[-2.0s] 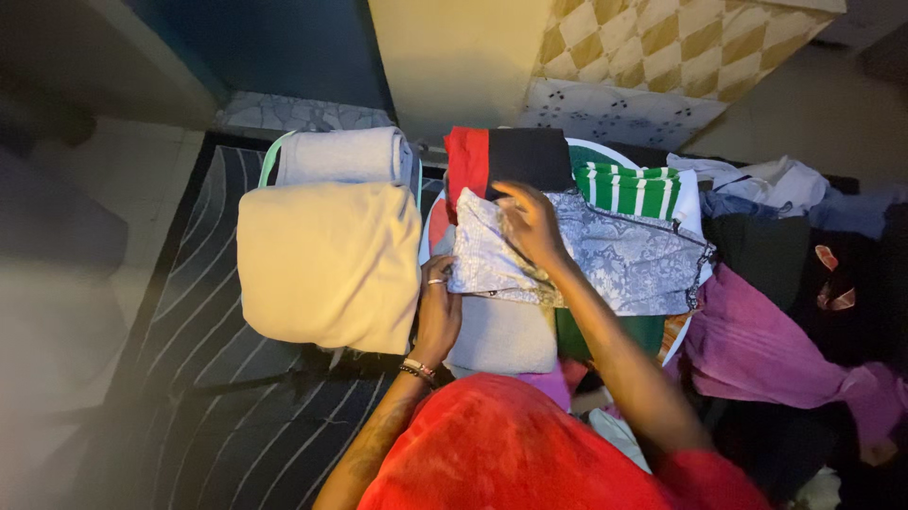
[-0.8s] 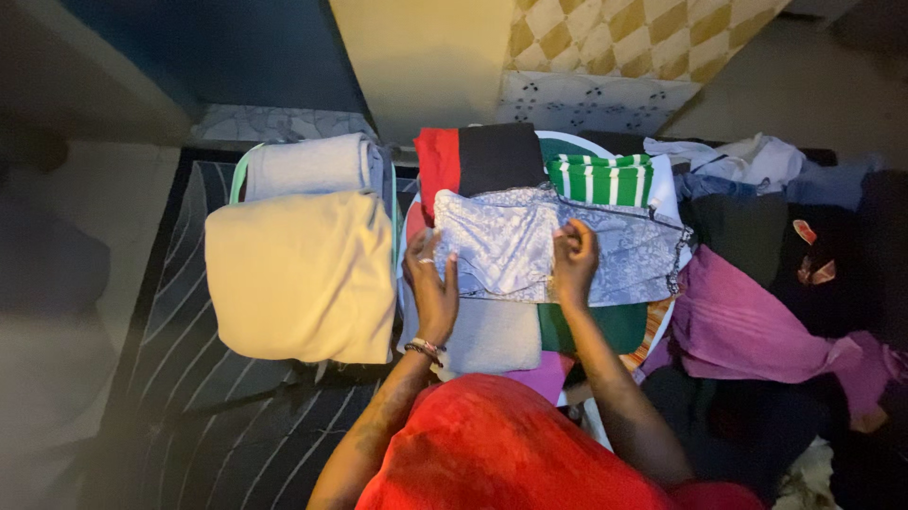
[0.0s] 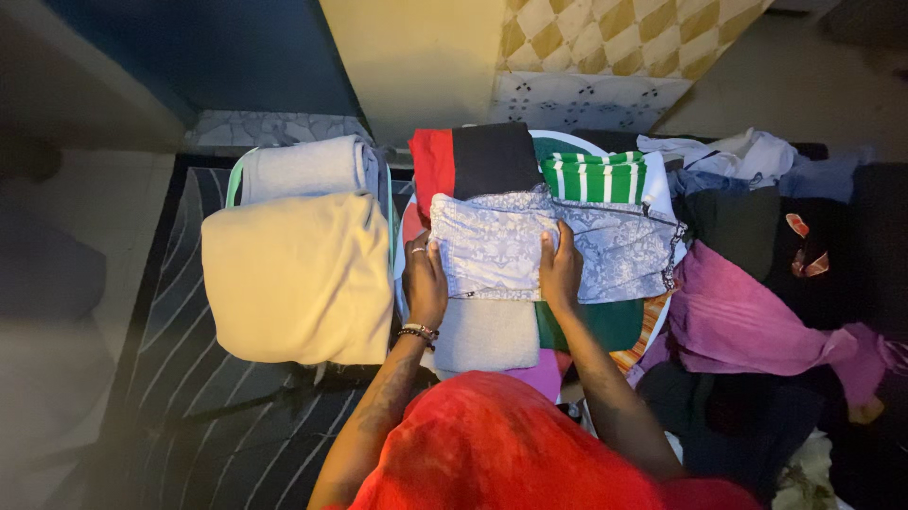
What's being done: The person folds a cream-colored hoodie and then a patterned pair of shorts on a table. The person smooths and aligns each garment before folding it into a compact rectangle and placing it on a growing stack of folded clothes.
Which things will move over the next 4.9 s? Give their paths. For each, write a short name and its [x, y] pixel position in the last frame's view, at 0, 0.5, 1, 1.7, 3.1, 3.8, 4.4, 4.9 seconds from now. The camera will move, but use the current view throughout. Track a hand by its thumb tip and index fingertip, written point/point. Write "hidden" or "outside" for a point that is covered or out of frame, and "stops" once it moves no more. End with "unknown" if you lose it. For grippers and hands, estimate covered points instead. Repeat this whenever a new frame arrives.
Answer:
blue-and-white patterned shorts: [548, 248] [554, 247] [565, 247] [584, 248] stops
left hand: [433, 242]/[430, 232] [446, 247]/[433, 239] [473, 244]/[459, 217] [515, 190]/[505, 198] [531, 179]/[526, 183] [552, 194]/[533, 198] [554, 198]/[532, 202] [531, 207]/[519, 187]
right hand: [548, 234]/[560, 220] [483, 265]/[502, 223] [489, 266]/[492, 236] [571, 272]/[551, 258] [579, 277]/[565, 259] [558, 294]/[533, 281] [570, 275]/[574, 271] [510, 271]/[533, 229]

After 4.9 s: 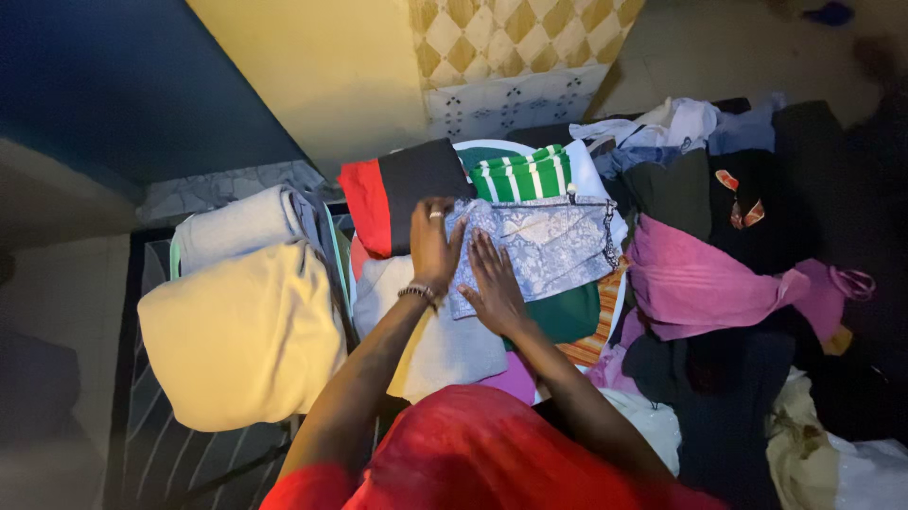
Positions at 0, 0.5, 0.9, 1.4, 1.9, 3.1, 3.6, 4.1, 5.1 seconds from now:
blue-and-white patterned shorts: [526, 252] [527, 252] [492, 257] [495, 271] [486, 275] [495, 267] [487, 266] [475, 268] [485, 275]
left hand: [465, 221]/[449, 204] [461, 225]/[452, 211] [435, 199]/[432, 186] [458, 242]/[446, 233] [444, 250]/[436, 240] [470, 218]/[462, 218] [445, 235]/[433, 228] [414, 229]/[416, 236] [480, 225]/[469, 218]
right hand: [458, 287]/[473, 241] [456, 301]/[472, 258] [473, 297]/[470, 270] [515, 299]/[495, 286] [494, 303]/[513, 282] [455, 321]/[472, 273] [457, 315]/[481, 265] [436, 305]/[460, 248] [501, 317]/[499, 289]

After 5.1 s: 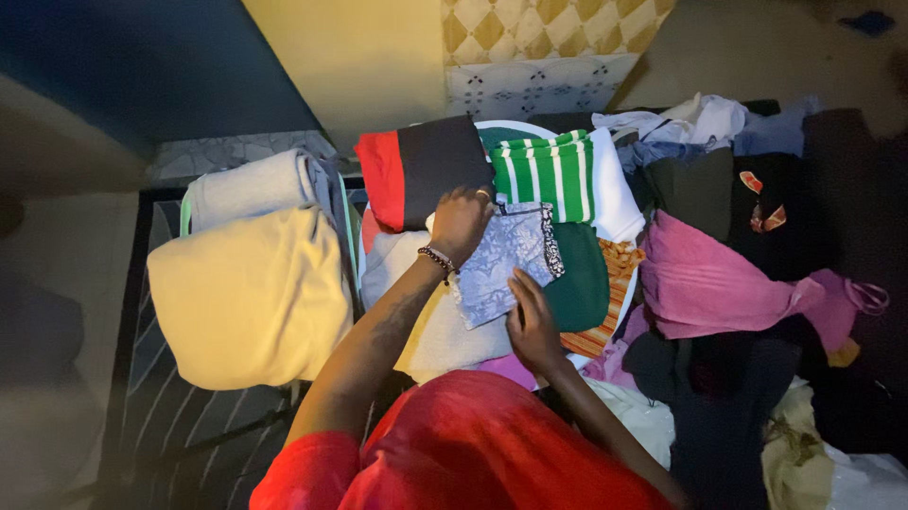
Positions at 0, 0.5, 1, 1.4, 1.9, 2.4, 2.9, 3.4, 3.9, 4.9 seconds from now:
blue-and-white patterned shorts: [497, 262] [490, 254] [496, 252] [495, 254] [488, 255] [489, 256] [489, 251] [485, 254] [491, 255] [476, 273]
left hand: [494, 210]/[483, 203] [461, 176]/[447, 174] [468, 222]/[454, 191] [455, 208]/[458, 193] [451, 235]/[427, 211] [444, 236]/[427, 213] [430, 213]/[433, 206] [447, 241]/[429, 211] [461, 238]/[435, 206] [461, 252]/[448, 247]
right hand: [510, 305]/[510, 277] [530, 295]/[520, 288] [495, 313]/[489, 298] [474, 327]/[477, 320] [494, 324]/[486, 307] [458, 331]/[467, 291] [469, 325]/[469, 318] [475, 319]/[474, 287] [447, 309]/[481, 252] [499, 279]/[494, 257]

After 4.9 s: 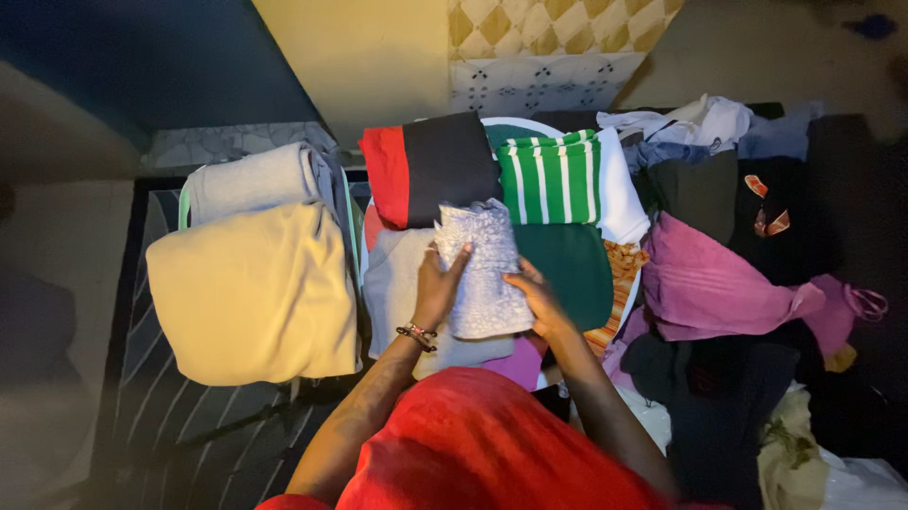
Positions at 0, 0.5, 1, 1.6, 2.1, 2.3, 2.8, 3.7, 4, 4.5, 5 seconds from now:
blue-and-white patterned shorts: [482, 271] [447, 267] [451, 269] [456, 267] [462, 285] [459, 284] [463, 284] [460, 287] [457, 282] [461, 272] [463, 272]
left hand: [469, 249]/[456, 243] [435, 251]/[425, 223] [467, 227]/[454, 217] [406, 209]/[401, 209] [415, 287]/[408, 280] [418, 286]/[407, 268] [423, 270]/[419, 269] [413, 273]/[403, 286] [387, 263]/[394, 278] [433, 302]/[414, 305] [409, 295]/[410, 299]
right hand: [505, 278]/[500, 255] [443, 315]/[443, 271] [434, 331]/[436, 287] [483, 287]/[484, 270] [497, 249]/[507, 230] [495, 242]/[497, 233] [506, 224]/[505, 229] [494, 259]/[511, 243] [502, 255]/[514, 242] [508, 242]/[522, 232] [508, 249]/[519, 241]

